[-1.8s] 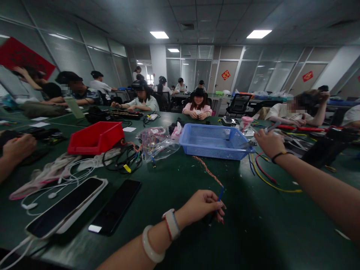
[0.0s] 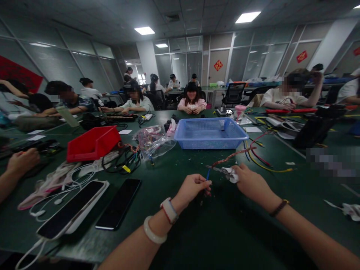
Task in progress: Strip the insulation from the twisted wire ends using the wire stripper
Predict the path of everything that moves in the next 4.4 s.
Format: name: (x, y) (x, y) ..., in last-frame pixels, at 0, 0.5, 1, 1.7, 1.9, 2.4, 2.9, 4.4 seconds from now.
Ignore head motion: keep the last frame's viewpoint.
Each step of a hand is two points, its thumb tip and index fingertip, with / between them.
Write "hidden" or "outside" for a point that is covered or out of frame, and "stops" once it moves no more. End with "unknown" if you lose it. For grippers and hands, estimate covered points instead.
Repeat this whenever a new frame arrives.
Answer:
blue wire with twisted copper end: (215, 164) (217, 164) (217, 164) (220, 173) (215, 176) (214, 168) (206, 160) (221, 167)
metal wire stripper: (227, 172) (228, 175) (229, 176) (229, 182) (225, 182) (221, 179) (232, 184) (233, 175)
crumpled white tissue: (233, 177) (238, 195) (233, 186) (242, 208) (235, 211) (221, 201) (228, 198) (224, 187)
left hand: (214, 182)/(209, 184) (213, 183)/(216, 186) (215, 182)/(218, 189) (216, 186)/(219, 191) (215, 184)/(215, 193) (206, 172)/(210, 177) (202, 168)/(205, 173) (220, 194)/(221, 198)
right hand: (240, 177)/(233, 173) (232, 187)/(238, 193) (235, 182)/(233, 188) (239, 202)/(241, 207) (234, 201)/(237, 209) (223, 199)/(219, 204) (235, 201)/(227, 200) (223, 185)/(216, 183)

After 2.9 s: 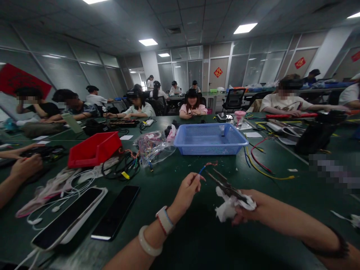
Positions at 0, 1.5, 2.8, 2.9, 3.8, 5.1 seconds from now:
blue wire with twisted copper end: (205, 167) (221, 174) (213, 175) (213, 176) (219, 182) (219, 183)
metal wire stripper: (231, 192) (232, 182) (231, 183) (232, 182) stops
crumpled white tissue: (227, 207) (224, 195) (223, 202) (224, 202) (225, 199) (228, 199)
left hand: (201, 175)/(204, 180) (219, 202)/(221, 206) (221, 209)/(218, 203) (220, 209)/(219, 207) (222, 207)/(225, 211) (230, 217)/(225, 207)
right hand: (234, 210)/(226, 209) (223, 193)/(216, 191) (223, 200)/(219, 194) (224, 198)/(219, 194) (225, 197)/(219, 193) (225, 193)/(220, 191)

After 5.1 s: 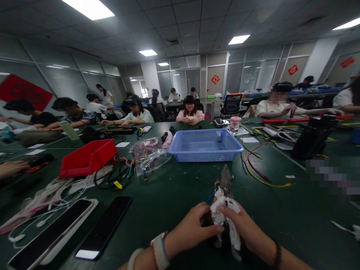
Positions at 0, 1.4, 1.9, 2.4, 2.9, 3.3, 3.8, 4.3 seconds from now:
blue wire with twisted copper end: (213, 194) (205, 181) (203, 179) (201, 178) (209, 193) stops
metal wire stripper: (227, 191) (240, 186) (237, 178) (242, 179) (229, 185) (224, 188) (222, 189) (221, 190)
crumpled white tissue: (222, 211) (230, 197) (230, 195) (234, 184) (236, 189) (232, 188) (230, 189) (228, 190)
left hand: (224, 232)/(220, 220) (213, 212)/(214, 201) (211, 205)/(212, 204) (198, 190)/(196, 181) (204, 199)/(210, 203) (204, 197)/(210, 201) (204, 199)/(211, 202) (205, 199)/(210, 206)
right hand: (218, 205)/(214, 202) (225, 198)/(222, 193) (224, 195)/(220, 188) (232, 187)/(230, 180) (242, 188)/(232, 176) (239, 190)/(229, 172) (239, 192)/(227, 174) (239, 193)/(226, 172)

